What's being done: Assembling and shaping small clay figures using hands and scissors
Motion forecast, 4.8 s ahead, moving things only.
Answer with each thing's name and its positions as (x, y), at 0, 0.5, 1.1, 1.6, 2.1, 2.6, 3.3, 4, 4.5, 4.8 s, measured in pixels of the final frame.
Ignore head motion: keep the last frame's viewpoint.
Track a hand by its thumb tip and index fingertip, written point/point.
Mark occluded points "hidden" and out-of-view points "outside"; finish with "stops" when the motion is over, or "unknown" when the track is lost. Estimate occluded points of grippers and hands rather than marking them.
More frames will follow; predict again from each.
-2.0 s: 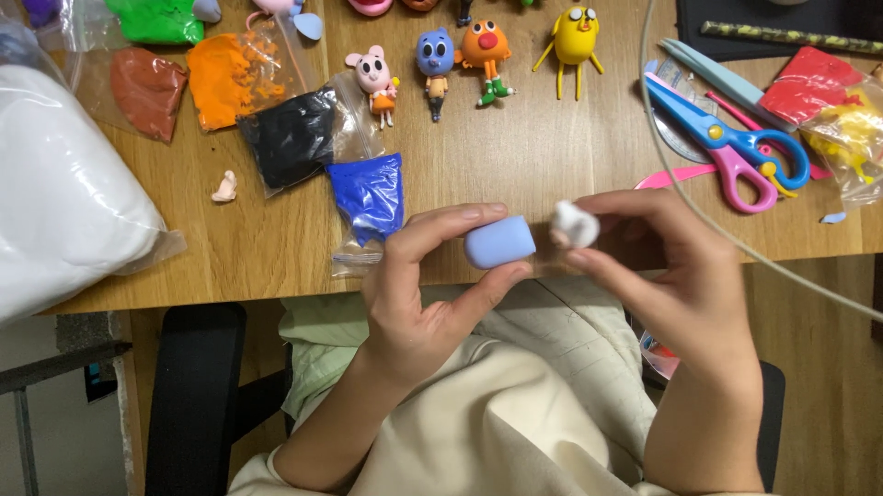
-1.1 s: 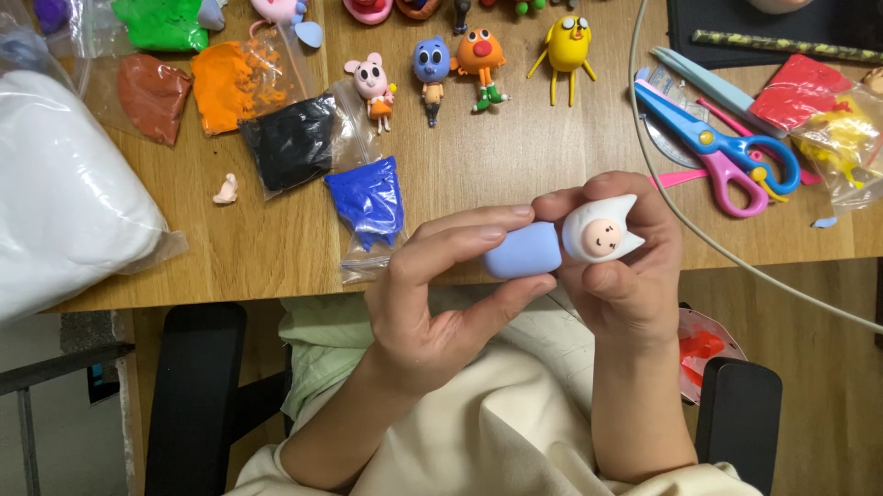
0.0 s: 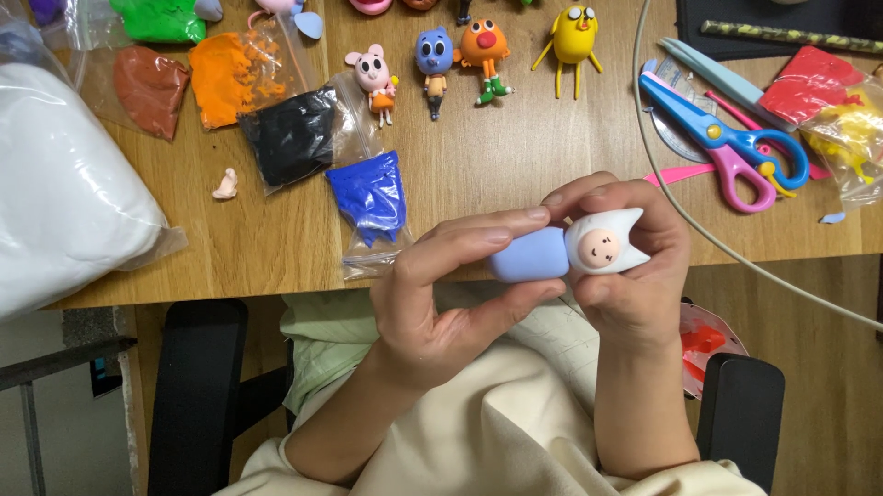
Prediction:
light blue clay body: (530, 255) (534, 257) (523, 272) (512, 260) (555, 253) (563, 243) (533, 218) (593, 240) (595, 255) (591, 260)
white clay head with ears: (604, 242) (607, 238) (597, 253) (591, 238) (615, 216) (617, 206) (504, 166) (529, 236) (533, 244) (528, 247)
left hand: (553, 294)/(497, 237) (560, 292)/(508, 241) (555, 300)/(499, 256) (545, 295)/(475, 245) (538, 279)/(515, 216) (551, 279)/(532, 225) (515, 236)/(508, 204) (532, 274)/(515, 200) (535, 287)/(522, 211) (534, 288)/(531, 213)
right hand: (592, 293)/(591, 207) (628, 281)/(583, 208) (612, 300)/(571, 218) (633, 306)/(578, 154) (618, 263)/(561, 197) (612, 269)/(547, 201) (510, 269)/(565, 168) (569, 270)/(587, 208) (557, 285)/(595, 227) (557, 293)/(588, 229)

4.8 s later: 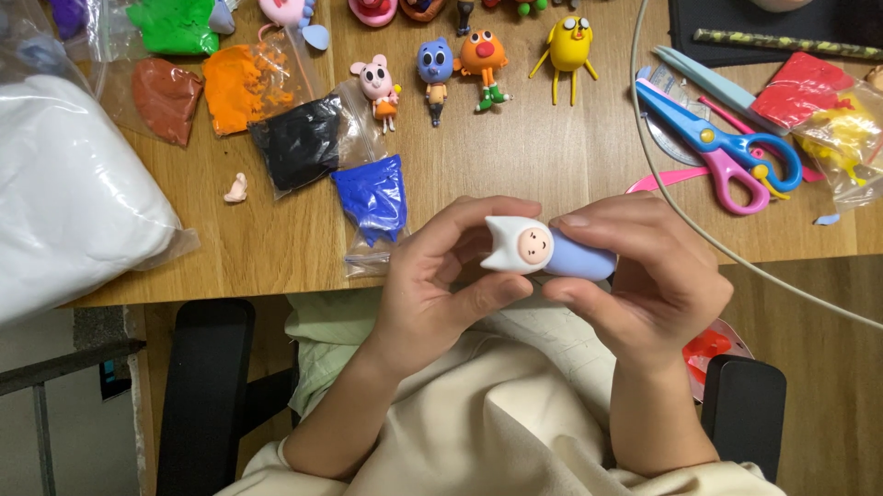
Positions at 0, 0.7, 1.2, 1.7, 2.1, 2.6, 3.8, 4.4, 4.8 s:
light blue clay body: (581, 256) (590, 282) (559, 266) (544, 235) (522, 246) (486, 264) (539, 177) (543, 222) (549, 239)
white clay head with ears: (520, 244) (527, 277) (529, 239) (561, 190) (504, 272) (467, 291) (466, 192) (473, 229) (489, 235)
left hand: (525, 282)/(523, 212) (534, 321)/(536, 246) (536, 299)/(535, 200) (495, 249)/(492, 156) (352, 298)/(499, 60) (258, 257)/(382, 17) (531, 246)/(455, 58) (524, 269)/(498, 172) (501, 271)/(487, 199)
right hand: (548, 289)/(578, 227) (551, 312)/(586, 254) (583, 271)/(556, 232) (565, 246)/(547, 205) (498, 342)/(520, 194) (482, 297)/(469, 227) (555, 186)/(538, 118) (565, 253)/(557, 182) (537, 268)/(549, 205)

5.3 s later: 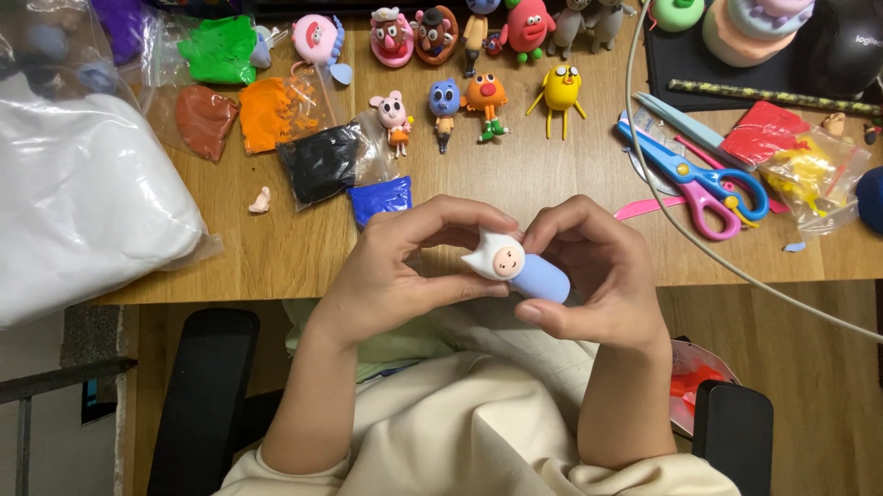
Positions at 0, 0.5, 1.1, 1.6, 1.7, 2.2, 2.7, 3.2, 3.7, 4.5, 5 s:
light blue clay body: (541, 280) (550, 225) (558, 220) (557, 217) (554, 223) (542, 241) (543, 244) (549, 243) (545, 245) (552, 256) (535, 274)
white clay head with ears: (497, 256) (501, 221) (517, 227) (508, 215) (502, 213) (488, 239) (488, 240) (500, 236) (494, 233) (495, 242) (478, 252)
left hand: (499, 289)/(506, 231) (504, 262)/(494, 193) (521, 259)/(509, 202) (513, 252)/(503, 194) (507, 253)/(498, 189) (490, 275)/(493, 213) (493, 279)/(492, 212) (495, 276)/(485, 191) (488, 271)/(473, 178) (495, 279)/(477, 181) (470, 286)/(466, 184)
right hand: (525, 314)/(536, 251) (542, 243)/(551, 203) (546, 237)/(562, 191) (544, 232)/(564, 189) (544, 238)/(559, 195) (520, 258)/(538, 218) (517, 265)/(540, 220) (535, 268)/(554, 217) (516, 267)/(543, 216) (514, 273)/(554, 222) (514, 314)/(537, 232)

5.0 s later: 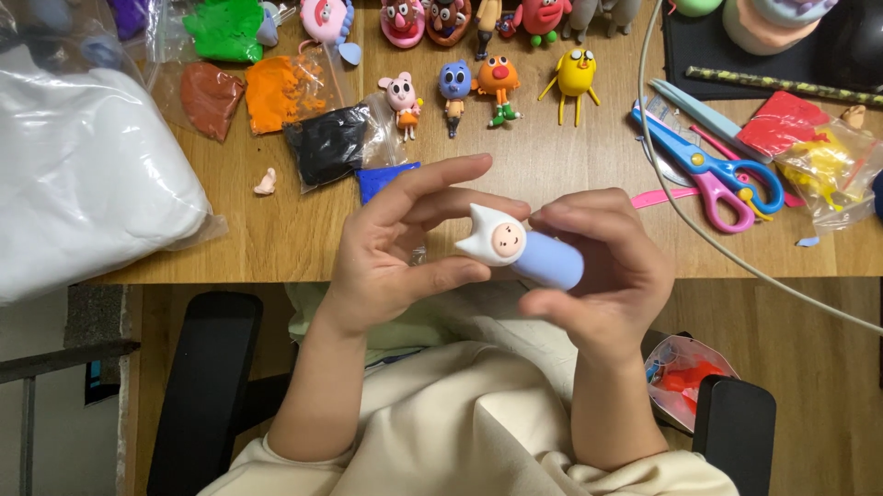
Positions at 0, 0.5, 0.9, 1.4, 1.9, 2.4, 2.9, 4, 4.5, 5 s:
light blue clay body: (550, 262) (551, 217) (517, 206) (526, 211) (534, 220) (535, 218) (542, 215) (575, 199) (550, 193) (547, 196)
white clay head with ears: (494, 237) (515, 168) (488, 156) (482, 174) (496, 185) (490, 196) (492, 206) (535, 175) (522, 170) (519, 169)
left hand: (485, 272)/(483, 166) (492, 224)/(487, 129) (502, 224)/(478, 122) (473, 202)/(476, 147) (483, 213)/(487, 159) (457, 197)/(492, 144) (480, 198)/(503, 173) (448, 207)/(449, 132) (420, 203)/(420, 151) (481, 207)/(513, 137)
right hand: (529, 302)/(553, 219) (520, 230)/(576, 197) (505, 236)/(559, 188) (535, 249)/(547, 189) (515, 241)/(544, 192) (523, 238)/(545, 189) (539, 241)/(550, 192) (541, 205)/(569, 179) (524, 206)/(561, 166) (526, 199)/(554, 174)

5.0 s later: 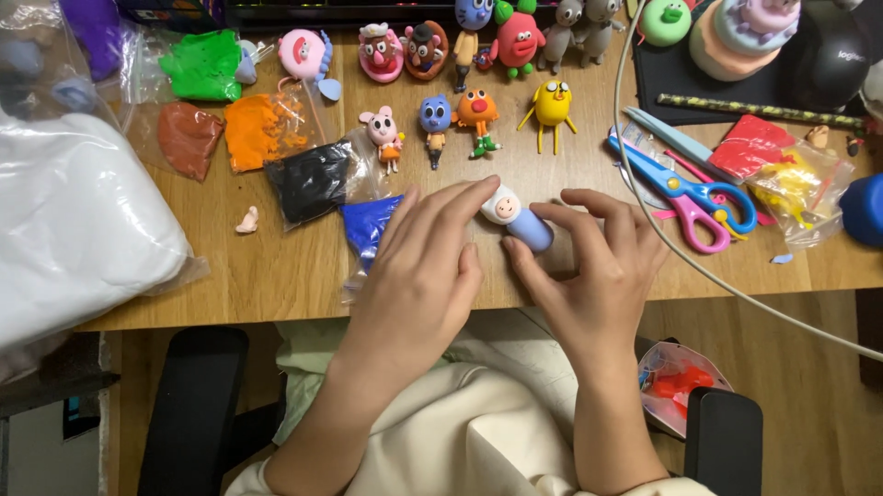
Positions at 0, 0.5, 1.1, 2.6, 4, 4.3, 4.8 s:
bag of dark blue clay: (368, 233) (368, 233) (368, 233) (423, 289) (442, 321) (453, 315) (451, 309)
left hand: (465, 250)/(493, 184) (482, 247)/(501, 166) (405, 308)/(376, 239) (400, 314)/(394, 278) (464, 338)/(470, 302) (462, 332)/(453, 294) (456, 325)/(456, 288)
right hand: (509, 235)/(535, 211) (516, 237)/(538, 215) (512, 231)/(546, 209) (419, 334)/(449, 275) (465, 339)/(458, 325) (470, 328)/(453, 296) (471, 323)/(469, 287)

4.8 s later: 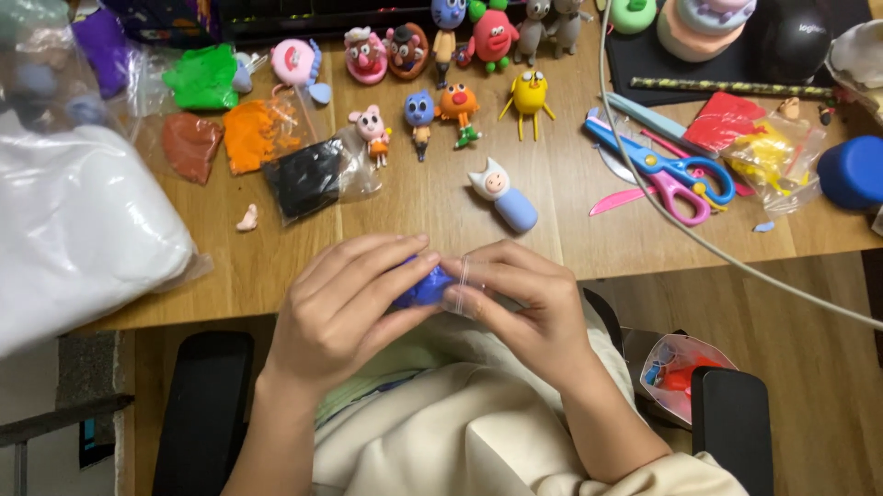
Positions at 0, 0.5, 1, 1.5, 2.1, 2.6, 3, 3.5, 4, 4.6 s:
bag of dark blue clay: (432, 282) (412, 231) (402, 146) (400, 164) (419, 197) (356, 177) (378, 240) (408, 266) (383, 247) (369, 261)
small dark blue clay piece: hidden hidden hidden hidden hidden (568, 79) (532, 179) (459, 234) (517, 194) (523, 198)
left hand: (435, 296)/(431, 258) (423, 247)/(429, 205) (414, 152)/(428, 119) (406, 161)/(415, 131) (432, 206)/(427, 175) (375, 175)/(354, 151) (416, 265)/(379, 180) (441, 277)/(425, 212) (405, 265)/(407, 225) (426, 285)/(407, 211)
right hand: (451, 294)/(447, 260) (440, 247)/(428, 223) (427, 169)/(420, 160) (429, 185)/(405, 163) (438, 215)/(432, 199) (548, 80)/(532, 93) (528, 185)/(512, 136) (451, 239)/(448, 241) (532, 208)/(498, 157) (536, 180)/(503, 221)

